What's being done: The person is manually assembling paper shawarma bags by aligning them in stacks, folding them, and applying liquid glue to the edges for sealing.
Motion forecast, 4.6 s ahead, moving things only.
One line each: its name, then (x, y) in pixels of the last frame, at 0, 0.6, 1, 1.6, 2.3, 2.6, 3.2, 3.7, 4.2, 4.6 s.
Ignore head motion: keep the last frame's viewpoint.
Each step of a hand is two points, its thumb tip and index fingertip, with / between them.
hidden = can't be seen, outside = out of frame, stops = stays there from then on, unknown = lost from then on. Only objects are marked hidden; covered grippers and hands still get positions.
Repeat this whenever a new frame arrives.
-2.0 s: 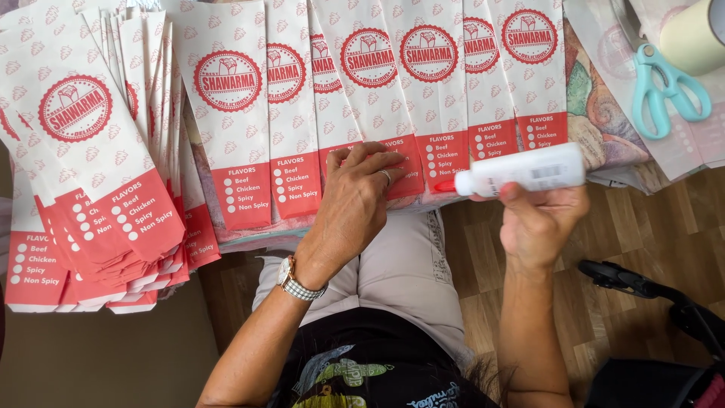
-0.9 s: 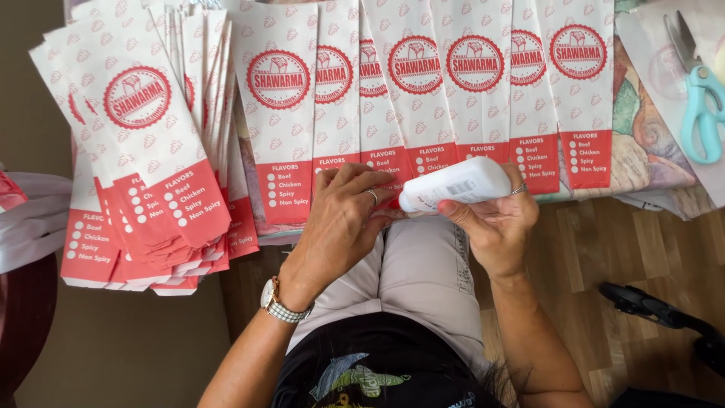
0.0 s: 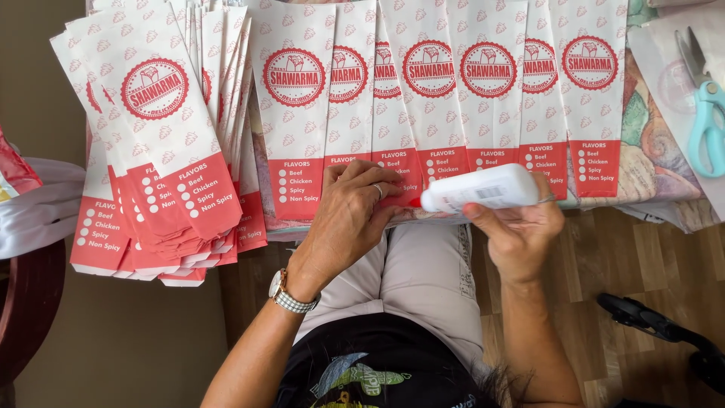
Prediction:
white glue bottle with red nozzle: (478, 189) (451, 193) (468, 191) (506, 185) (424, 190) (388, 194) (392, 192) (423, 193) (430, 193) (416, 193)
left hand: (400, 211)/(400, 200) (398, 200)/(404, 198) (377, 192)/(402, 194) (374, 196)/(401, 195) (348, 223)/(352, 200) (344, 230)/(348, 202) (348, 228)/(349, 201) (343, 212)/(349, 202) (323, 205)/(350, 204) (322, 204)/(349, 207)
right hand: (468, 204)/(502, 182) (447, 207)/(475, 184) (459, 204)/(490, 183) (499, 194)/(543, 161) (414, 206)/(442, 182) (381, 212)/(406, 188) (386, 208)/(411, 183) (414, 208)/(442, 185) (421, 207)/(448, 184) (407, 208)/(435, 186)

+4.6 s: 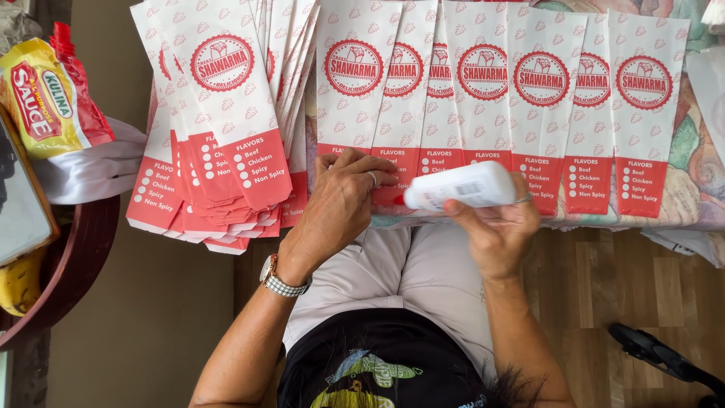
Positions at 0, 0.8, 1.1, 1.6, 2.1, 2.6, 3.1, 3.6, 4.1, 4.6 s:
white glue bottle with red nozzle: (460, 188) (398, 185) (370, 180) (369, 181) (405, 182) (399, 183) (409, 166) (696, 184) outside outside
left hand: (368, 188)/(393, 194) (328, 208)/(333, 184) (323, 217)/(329, 186) (327, 219)/(333, 185) (332, 202)/(337, 182) (318, 194)/(334, 181) (312, 177)/(337, 179) (317, 197)/(327, 186) (614, 212)/(631, 198) (649, 219)/(656, 204)
right hand: (449, 202)/(479, 183) (386, 202)/(413, 179) (360, 198)/(385, 174) (362, 196)/(386, 171) (394, 200)/(419, 175) (388, 199)/(413, 175) (405, 181)/(430, 154) (707, 183)/outside outside (676, 219)/(681, 208)

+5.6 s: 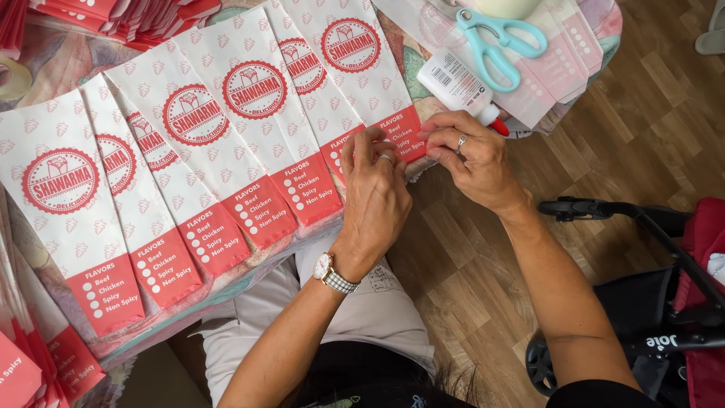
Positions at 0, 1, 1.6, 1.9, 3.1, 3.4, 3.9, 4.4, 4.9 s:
left hand: (399, 160)/(398, 166) (409, 159)/(391, 152) (398, 164)/(391, 153) (388, 167)/(398, 153) (355, 188)/(350, 195) (353, 190)/(345, 190) (366, 185)/(344, 175) (349, 189)/(347, 177) (314, 218)/(310, 202)
right hand: (425, 145)/(426, 146) (413, 144)/(429, 140) (408, 148)/(428, 136) (423, 140)/(425, 133) (375, 173)/(379, 173) (373, 172)/(383, 165) (369, 165)/(375, 163) (364, 171)/(374, 163) (357, 179)/(343, 176)

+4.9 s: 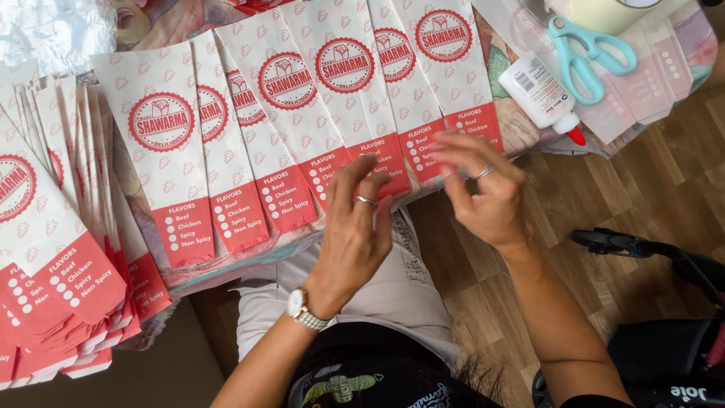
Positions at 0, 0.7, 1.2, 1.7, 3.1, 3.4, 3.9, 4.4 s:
left hand: (389, 195)/(392, 178) (380, 199)/(374, 201) (377, 194)/(371, 200) (371, 198)/(360, 179) (329, 214)/(324, 196) (331, 219)/(326, 208) (327, 210)/(322, 213) (327, 211)/(314, 206)
right hand: (439, 164)/(429, 158) (406, 187)/(402, 186) (396, 179)/(406, 182) (395, 172)/(406, 168) (370, 191)/(360, 183) (352, 208)/(346, 201) (348, 199)/(353, 198) (329, 198)/(341, 188)

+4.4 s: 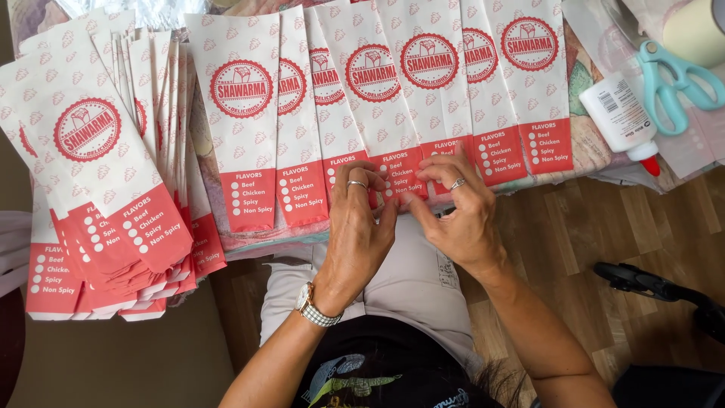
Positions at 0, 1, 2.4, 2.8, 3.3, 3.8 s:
left hand: (393, 201)/(384, 195) (382, 213)/(394, 200) (340, 213)/(335, 218) (347, 206)/(333, 204) (335, 205)/(329, 196) (327, 215)/(334, 202)
right hand: (402, 189)/(418, 182) (417, 184)/(404, 172) (363, 203)/(372, 208) (362, 201)/(359, 195) (365, 199)/(360, 194) (365, 201)/(354, 193)

